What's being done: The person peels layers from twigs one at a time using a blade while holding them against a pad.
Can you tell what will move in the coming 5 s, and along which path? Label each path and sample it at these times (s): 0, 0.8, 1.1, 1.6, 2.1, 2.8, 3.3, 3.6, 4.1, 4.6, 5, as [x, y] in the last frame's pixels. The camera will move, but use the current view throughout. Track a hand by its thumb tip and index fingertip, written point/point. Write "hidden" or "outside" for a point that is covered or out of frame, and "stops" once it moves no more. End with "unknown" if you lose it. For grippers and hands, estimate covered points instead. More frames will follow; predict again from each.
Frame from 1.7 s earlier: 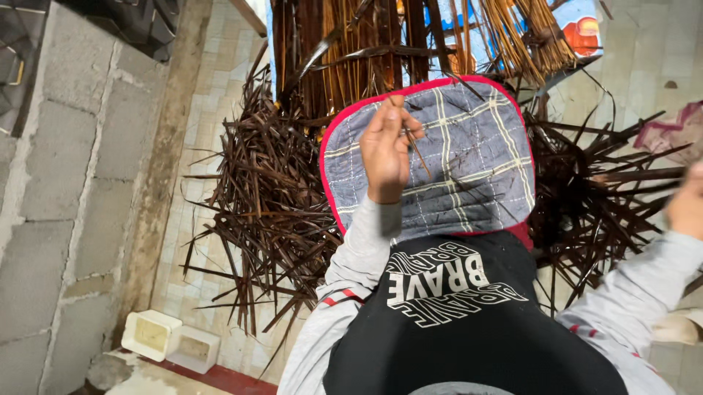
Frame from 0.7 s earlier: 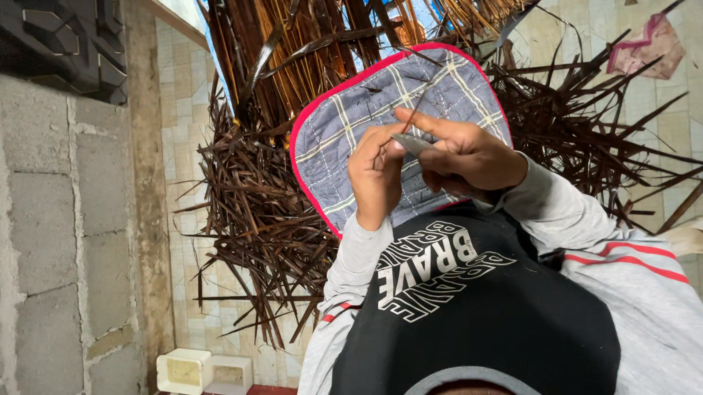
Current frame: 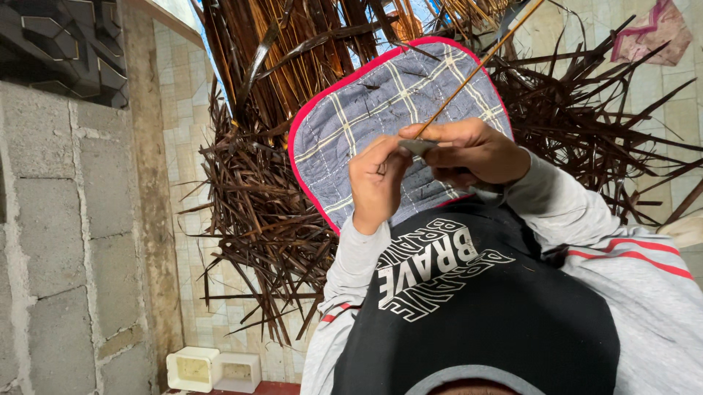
small metal knife: [422, 147] [423, 146] [424, 151] [428, 157] [428, 151] [431, 153] [467, 110] [427, 153] [459, 121] [447, 125] [446, 125]
thin brown twig: [479, 68] [448, 81] [530, 81] [533, 86] [533, 82] [527, 77] [482, 81] [496, 77] [477, 78] [473, 75] [472, 74]
left hand: [407, 146]/[414, 145] [415, 144]/[419, 132] [436, 151]/[438, 142] [419, 157]/[430, 161] [429, 148]/[439, 158] [429, 154]/[433, 161] [417, 158]/[427, 156] [414, 153]/[427, 148] [406, 164]/[415, 159] [401, 157]/[411, 150] [394, 167]/[405, 158]
right hand: [432, 159]/[404, 130] [437, 159]/[407, 128] [438, 163]/[405, 133] [442, 167]/[413, 140] [440, 162]/[415, 134] [445, 160]/[422, 156] [478, 125]/[456, 96] [440, 164]/[417, 138] [468, 131]/[445, 103] [460, 128]/[436, 106] [460, 133]/[437, 108]

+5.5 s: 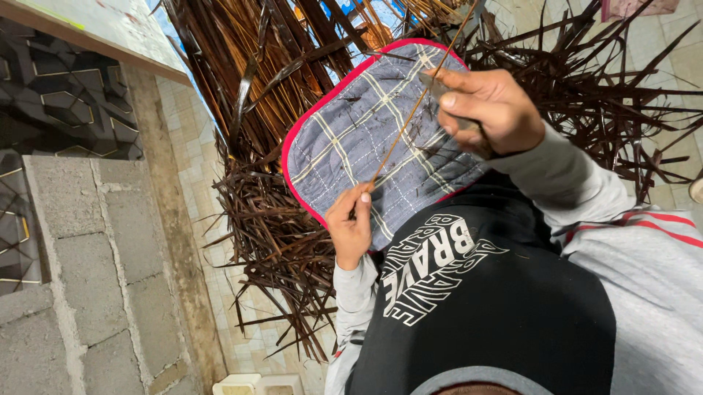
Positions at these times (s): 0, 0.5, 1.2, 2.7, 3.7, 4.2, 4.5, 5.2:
small metal knife: [442, 92] [406, 142] [422, 117] [413, 136] [487, 82] [523, 65] [529, 73] hidden
left hand: [365, 194]/[372, 187] [383, 160]/[384, 151] [376, 183]/[379, 174] [372, 180]/[375, 172] [367, 194]/[371, 187] [350, 204]/[354, 198] [343, 210]/[346, 204] [334, 174]/[335, 165]
right hand: [445, 101]/[417, 77] [412, 149]/[391, 126] [430, 125]/[408, 100] [424, 141]/[402, 125] [484, 79]/[466, 52] [522, 52]/[511, 23] [527, 43]/[528, 32] unknown

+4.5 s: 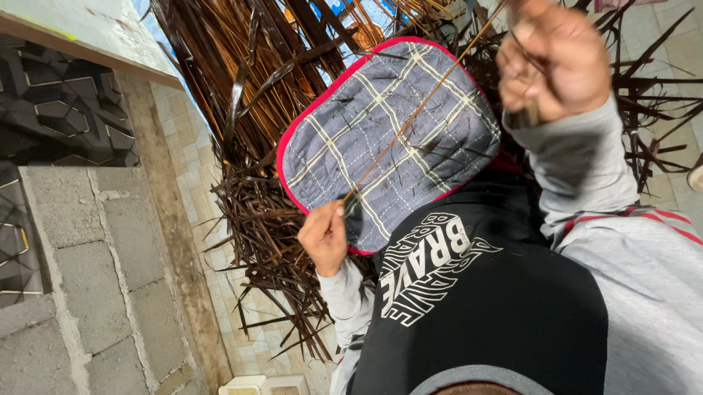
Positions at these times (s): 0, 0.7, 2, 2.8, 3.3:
small metal knife: [523, 66] hidden [380, 165] [393, 127] [394, 126]
left hand: [340, 210]/[343, 204] [329, 175]/[329, 166] [365, 163]/[364, 157] stops

